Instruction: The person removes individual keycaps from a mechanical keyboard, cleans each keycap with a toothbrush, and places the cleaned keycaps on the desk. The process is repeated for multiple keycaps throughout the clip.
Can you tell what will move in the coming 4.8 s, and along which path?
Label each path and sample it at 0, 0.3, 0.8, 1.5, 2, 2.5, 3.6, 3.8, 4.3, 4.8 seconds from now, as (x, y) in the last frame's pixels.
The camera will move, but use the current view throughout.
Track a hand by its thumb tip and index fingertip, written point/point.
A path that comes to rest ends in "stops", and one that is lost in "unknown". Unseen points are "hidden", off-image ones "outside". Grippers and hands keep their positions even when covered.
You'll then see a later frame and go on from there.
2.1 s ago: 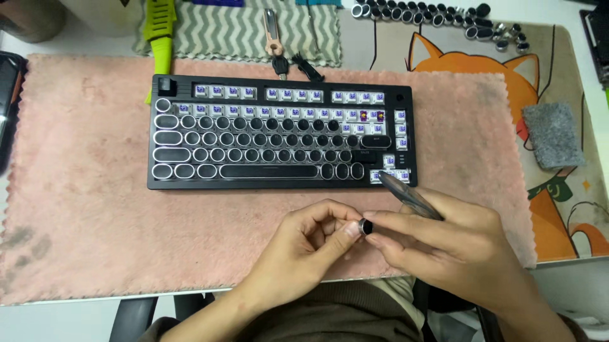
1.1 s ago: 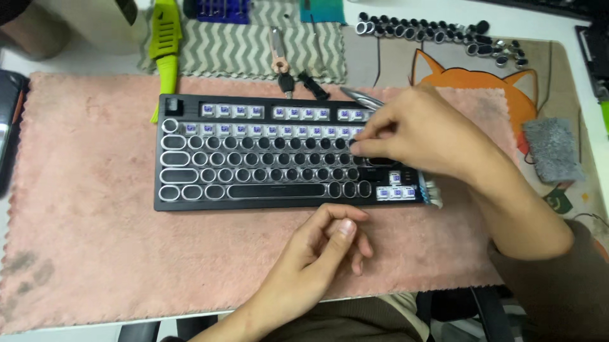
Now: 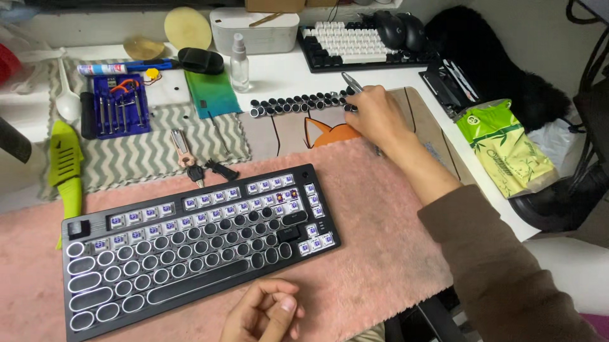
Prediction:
blue and gray toothbrush: (360, 91) (356, 91) (332, 253) (373, 264) (361, 270) (350, 262) (356, 255) (352, 262) (351, 254) (349, 251)
round black keycap with chrome rim: hidden (349, 109) (302, 279) (296, 296) (296, 296) (298, 297) (289, 301) (290, 299) (293, 309) (284, 305)
left hand: (293, 298)/(295, 290) (295, 299)/(297, 294) (282, 303)/(301, 292) (287, 311)/(294, 309) (289, 306)/(294, 305) (290, 309)/(296, 303) (285, 310)/(288, 300) (287, 313)/(286, 300) (288, 310)/(289, 306) (283, 307)/(284, 304)
right hand: (347, 116)/(347, 100) (349, 114)/(366, 122) (311, 297)/(295, 280) (351, 282)/(325, 246) (342, 284)/(328, 264) (321, 291)/(314, 280) (328, 283)/(320, 276) (322, 294)/(311, 283) (325, 283)/(317, 274) (324, 280)/(314, 270)

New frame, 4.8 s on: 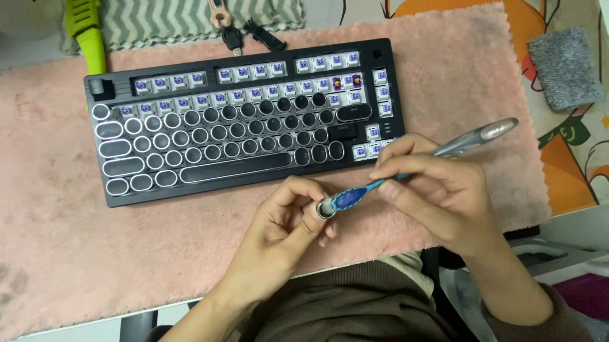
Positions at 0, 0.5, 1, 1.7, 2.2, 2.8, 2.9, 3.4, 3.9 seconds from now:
blue and gray toothbrush: (426, 160) (433, 155) (445, 165) (458, 187) (404, 196) (380, 66) (377, 63) (364, 66) outside
round black keycap with chrome rim: (325, 209) (325, 204) (330, 203) (326, 194) (338, 203) (334, 97) stops
left hand: (326, 212)/(327, 208) (324, 208)/(326, 205) (328, 212)/(331, 204) (320, 203)/(329, 204) (327, 212)/(336, 205) (323, 209)/(334, 198) (324, 209)/(334, 199) (326, 211)/(336, 200) (328, 205)/(336, 193)
right hand: (382, 190)/(371, 176) (386, 180)/(378, 165) (388, 183)/(383, 168) (392, 194)/(394, 200) (345, 210)/(330, 192) (335, 110)/(327, 93) (333, 110)/(323, 92) (333, 102)/(334, 98) outside

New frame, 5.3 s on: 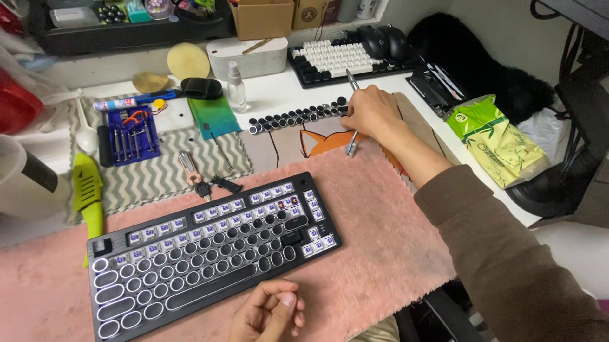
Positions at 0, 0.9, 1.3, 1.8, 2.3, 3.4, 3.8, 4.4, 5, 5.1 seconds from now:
blue and gray toothbrush: (357, 116) (337, 219) (324, 275) (359, 244) (361, 244) (347, 258) (348, 243) (330, 244) (339, 248) (342, 238)
oval black keycap with chrome rim: hidden (308, 240) (295, 302) (298, 296) (305, 304) (298, 299) (289, 299) (276, 299) (292, 305) (292, 306)
left hand: (293, 298)/(297, 290) (286, 296)/(299, 287) (291, 307)/(298, 298) (293, 308)/(301, 298) (302, 311)/(303, 300) (293, 310)/(299, 302) (289, 309)/(294, 299) (281, 312)/(290, 297) (294, 315)/(304, 306) (292, 314)/(301, 300)
right hand: (345, 124)/(351, 121) (318, 248)/(305, 231) (303, 312)/(281, 297) (332, 289)/(316, 250) (329, 275)/(323, 259) (318, 299)/(313, 285) (323, 281)/(317, 272) (309, 278)/(305, 266) (316, 291)/(309, 280) (320, 272)/(314, 263)

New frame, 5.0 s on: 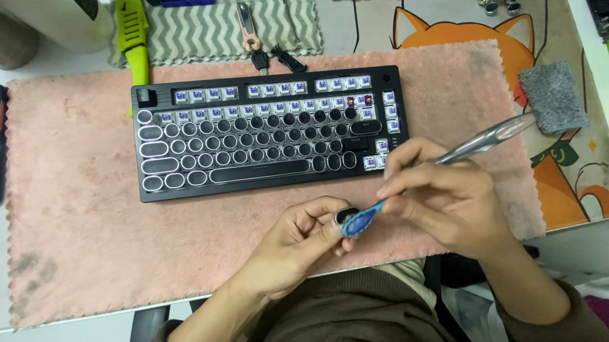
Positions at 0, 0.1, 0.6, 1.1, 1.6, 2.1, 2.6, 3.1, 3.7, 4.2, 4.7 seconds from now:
blue and gray toothbrush: (433, 167) (439, 156) (423, 167) (428, 158) (470, 159) (455, 181) (437, 216) (440, 97) (400, 87) (390, 65) outside
oval black keycap with chrome rim: (345, 216) (344, 216) (344, 218) (352, 233) (358, 215) (368, 221) (369, 223) (390, 112) (365, 116) stops
left hand: (346, 226)/(358, 220) (343, 224)/(356, 214) (342, 226)/(348, 235) (348, 237)/(361, 242) (348, 225)/(357, 222) (360, 239)/(361, 227) (359, 231)/(367, 223) (349, 219)/(361, 208) (351, 216)/(362, 207) (352, 219)/(359, 209) (351, 219)/(357, 211)
right hand: (383, 210)/(378, 195) (392, 190)/(389, 178) (388, 217)/(384, 201) (389, 204)/(381, 193) (428, 186)/(423, 189) (398, 229)/(403, 210) (380, 241)/(371, 207) (392, 124)/(386, 100) (368, 120)/(365, 114) (364, 109)/(365, 106) outside

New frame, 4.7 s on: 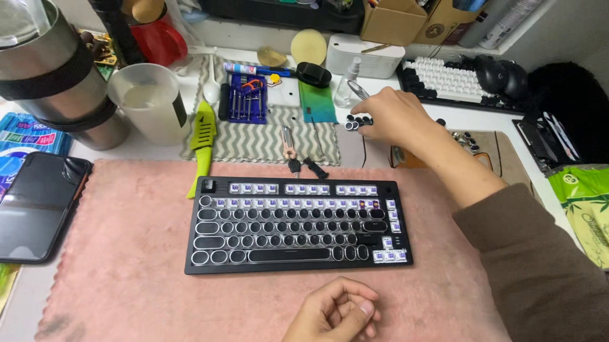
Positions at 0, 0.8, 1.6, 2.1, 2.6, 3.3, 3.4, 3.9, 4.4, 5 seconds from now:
blue and gray toothbrush: (369, 101) (369, 132) (475, 265) (476, 259) (458, 249) (458, 243) (459, 248) (457, 251) (455, 235) (441, 255)
round black keycap with chrome rim: (349, 125) (341, 151) (385, 280) (412, 279) (401, 275) (399, 275) (398, 280) (396, 267) (389, 273) (379, 258)
left hand: (371, 305)/(376, 298) (361, 295)/(372, 294) (382, 287)/(383, 280) (412, 285)/(408, 280) (400, 277)/(400, 272) (398, 279)/(395, 271) (402, 288)/(400, 273) (392, 275)/(395, 267) (388, 275)/(394, 276) (373, 261)/(377, 259)
right hand: (366, 130)/(353, 111) (342, 162)/(337, 149) (435, 284)/(418, 251) (463, 281)/(449, 263) (431, 265)/(421, 253) (430, 258)/(422, 248) (429, 269)/(420, 260) (422, 272)/(411, 264) (425, 251)/(418, 242) (383, 267)/(383, 240)

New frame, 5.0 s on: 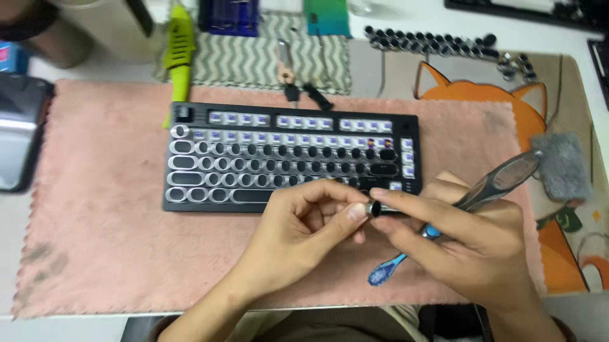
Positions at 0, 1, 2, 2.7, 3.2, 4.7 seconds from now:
blue and gray toothbrush: (455, 211) (190, 102) (191, 105) (376, 62) (403, 25) (432, 176)
round black keycap with chrome rim: (374, 208) (169, 134) (179, 131) (191, 137) stops
round black keycap with chrome rim: hidden hidden hidden hidden (375, 35) (347, 175)
left hand: (363, 212)/(370, 210) (145, 129)/(124, 94) (170, 128)/(144, 91) (171, 117)/(138, 84) (134, 93)/(123, 91) (338, 182)/(350, 173)
right hand: (377, 220)/(380, 188) (167, 143)/(166, 127) (179, 137)/(176, 133) (334, 94)/(341, 86) (374, 48)/(381, 24) (353, 193)/(357, 161)

